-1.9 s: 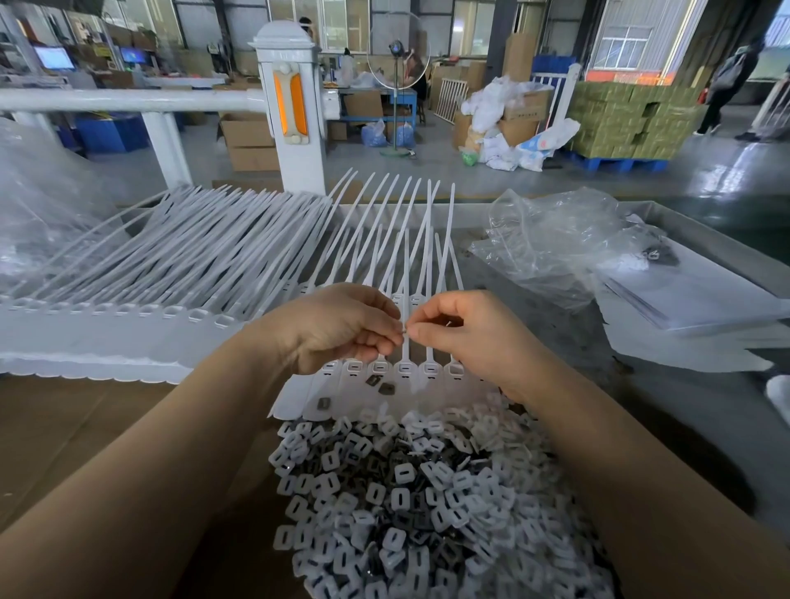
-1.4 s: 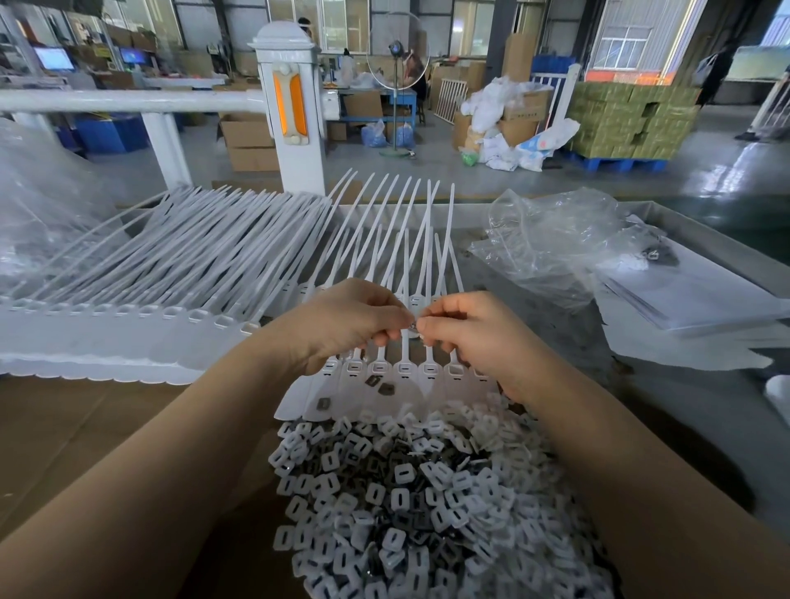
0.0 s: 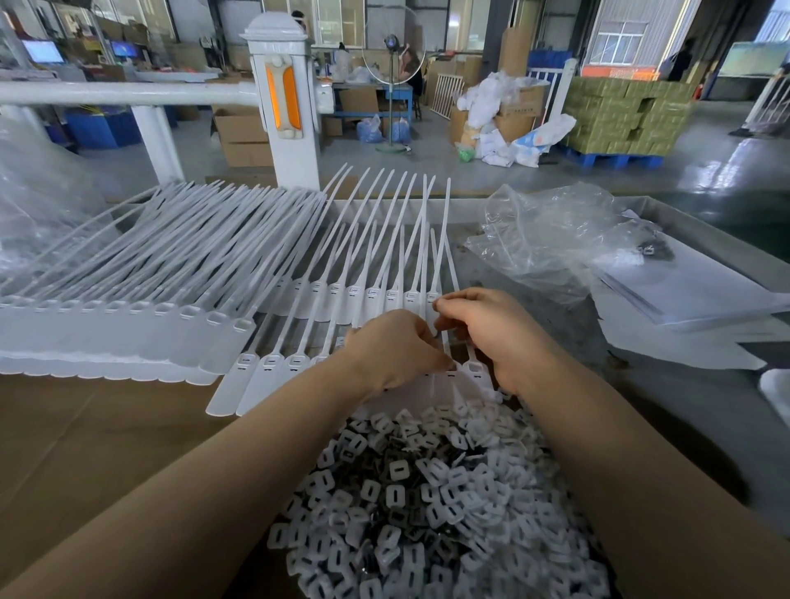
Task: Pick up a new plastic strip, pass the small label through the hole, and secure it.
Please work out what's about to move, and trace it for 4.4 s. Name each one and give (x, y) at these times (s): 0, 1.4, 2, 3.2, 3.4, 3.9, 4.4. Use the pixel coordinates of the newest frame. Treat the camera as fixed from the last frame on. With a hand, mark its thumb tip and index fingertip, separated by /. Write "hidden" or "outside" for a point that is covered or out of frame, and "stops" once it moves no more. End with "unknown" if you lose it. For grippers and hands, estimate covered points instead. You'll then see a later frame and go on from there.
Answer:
left hand: (456, 361)/(439, 362) (404, 329)/(404, 316) (410, 314)/(410, 311) (468, 350)/(456, 368) (472, 354)/(461, 373) (473, 354)/(469, 364) (461, 366)/(483, 367)
right hand: (437, 302)/(431, 307) (411, 312)/(406, 313) (423, 305)/(418, 324) (448, 298)/(441, 308) (449, 297)/(443, 307) stops

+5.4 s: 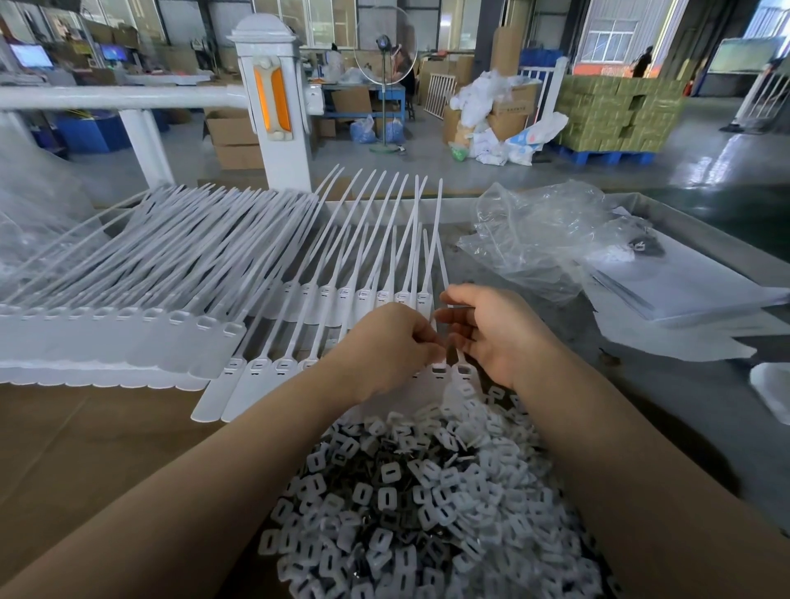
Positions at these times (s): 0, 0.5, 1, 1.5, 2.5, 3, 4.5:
left hand: (442, 346)/(442, 354) (450, 362)/(436, 361) (450, 369)/(447, 359) (462, 377)/(476, 377) (465, 357)/(468, 358) (468, 363)/(472, 370) (406, 341)/(435, 334)

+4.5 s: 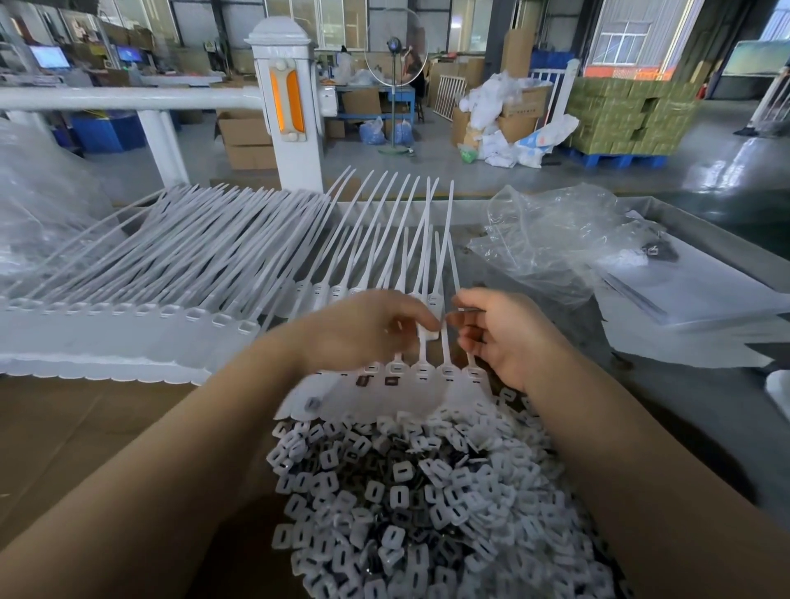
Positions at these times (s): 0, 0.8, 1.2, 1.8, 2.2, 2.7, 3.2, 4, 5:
white plastic seal strip: (369, 367) (368, 365) (369, 366) (364, 364) (364, 364) (364, 364) (363, 365) (371, 341) (377, 350)
left hand: (418, 342)/(447, 336) (377, 430)/(387, 428) (398, 371)/(383, 371) (381, 391)/(365, 389) (348, 329)/(343, 331) (333, 362)/(328, 335) (341, 339)/(310, 347) (350, 304)/(320, 312) (505, 394)/(522, 403)
right hand: (455, 299)/(448, 305) (451, 298)/(445, 303) (451, 301)/(445, 304) (420, 315)/(400, 320) (360, 378)/(300, 366) (398, 340)/(378, 343) (460, 326)/(478, 320) (484, 317)/(483, 306) (481, 327)/(481, 317)

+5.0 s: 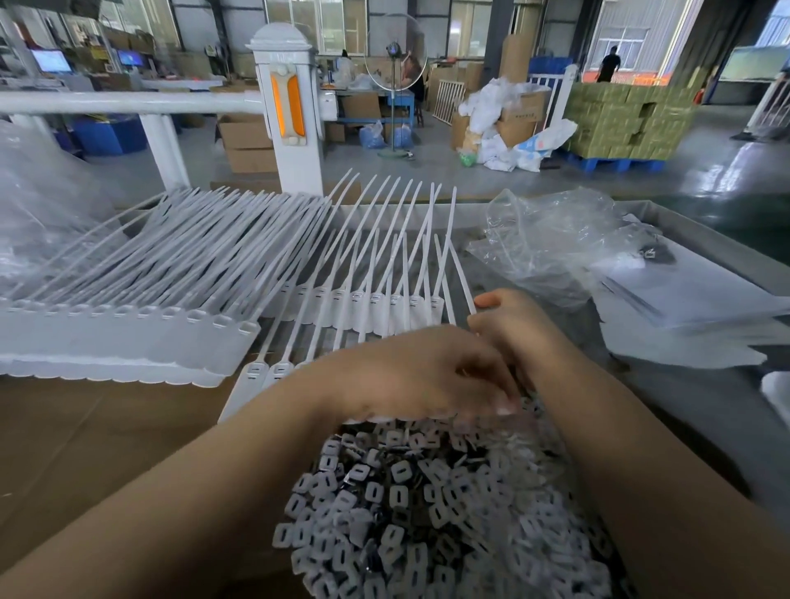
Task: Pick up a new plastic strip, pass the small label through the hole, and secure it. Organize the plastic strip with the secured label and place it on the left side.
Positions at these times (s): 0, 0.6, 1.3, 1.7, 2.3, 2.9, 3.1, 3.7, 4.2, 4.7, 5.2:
white plastic seal strip: (377, 352) (380, 357) (384, 319) (385, 304) (386, 300) (378, 292) stops
white plastic seal strip: (136, 311) (136, 311) (136, 311) (136, 311) (136, 311) (136, 311) (136, 311) (127, 311) (127, 308) (239, 264) (366, 304)
left hand: (504, 396)/(520, 404) (312, 319)/(292, 332) (297, 264)/(303, 261) (289, 248)/(297, 239) (372, 374)/(385, 280) (372, 321)/(358, 286) (371, 322)/(364, 281) (274, 305)/(241, 285) (244, 258)/(212, 277) (351, 194)/(321, 214) (408, 267)/(397, 209)
right hand: (480, 329)/(480, 319) (482, 285)/(471, 288) (497, 284)/(481, 262) (473, 310)/(466, 308) (477, 319)/(473, 281) (407, 342)/(392, 299) (406, 344)/(394, 309) (410, 337)/(400, 322) (411, 337)/(399, 322) (382, 296)/(367, 300) (469, 281)/(461, 280)

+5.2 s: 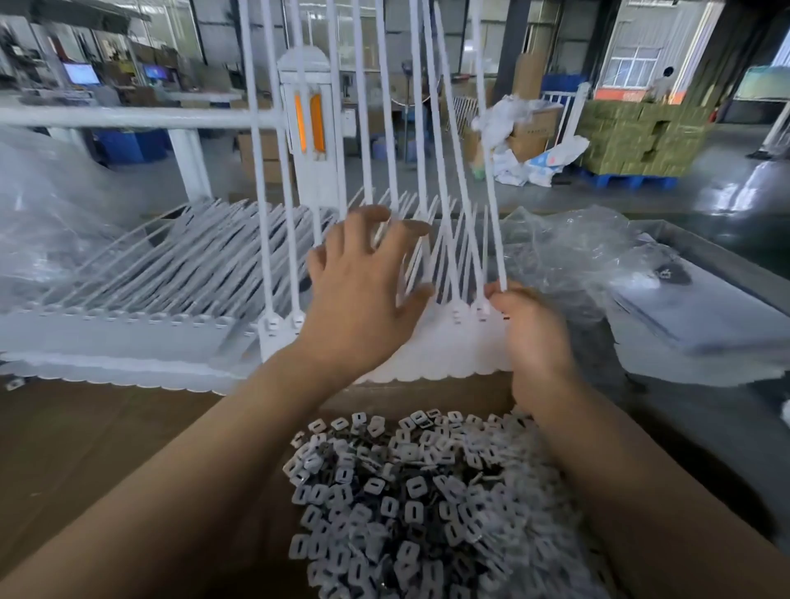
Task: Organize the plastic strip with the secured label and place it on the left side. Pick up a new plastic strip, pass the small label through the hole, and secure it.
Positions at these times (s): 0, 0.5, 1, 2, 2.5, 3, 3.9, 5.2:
white plastic seal strip: (389, 317) (412, 351) (421, 356) (429, 365) stops
small metal insert: hidden hidden hidden (367, 451) (395, 358) (406, 343) (396, 380) (394, 375)
left hand: (429, 282)/(419, 226) (387, 388)/(396, 326) (385, 404)/(406, 341) (382, 402)/(411, 362) (388, 363)/(391, 354) (406, 357)/(404, 351) (397, 388)/(391, 378) (391, 368)/(381, 373)
right hand: (487, 297)/(479, 296) (509, 322)/(533, 294) (409, 364)/(401, 354) (361, 450)/(359, 438) (398, 362)/(396, 354) (409, 344)/(402, 339) (386, 396)/(393, 374) (385, 394)/(394, 373)

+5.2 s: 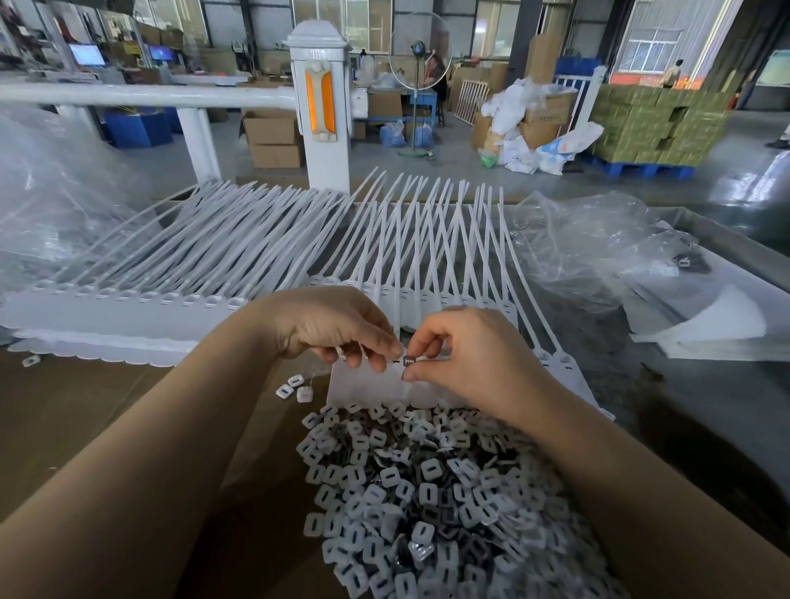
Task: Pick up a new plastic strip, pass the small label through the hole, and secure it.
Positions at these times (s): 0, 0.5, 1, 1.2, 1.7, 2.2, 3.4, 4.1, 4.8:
small metal insert: (406, 359) (407, 349) (352, 346) (350, 347) (349, 353) (348, 353) hidden hidden hidden
small white plastic cap: hidden hidden hidden hidden hidden hidden (395, 377) (398, 347) (349, 350)
left hand: (403, 352)/(393, 358) (411, 353)/(402, 357) (345, 337)/(346, 342) (344, 339)/(342, 346) (349, 348)/(336, 355) (346, 352)/(332, 356) (391, 368)/(387, 375) (399, 340)/(399, 347) (351, 338)/(348, 346)
right hand: (397, 378)/(407, 357) (396, 367)/(414, 358) (404, 359)/(410, 358) (404, 359)/(410, 358) (406, 357)/(411, 358) (404, 360)/(410, 360) (399, 389)/(397, 384) (403, 350)/(406, 344) (417, 359)/(419, 356)

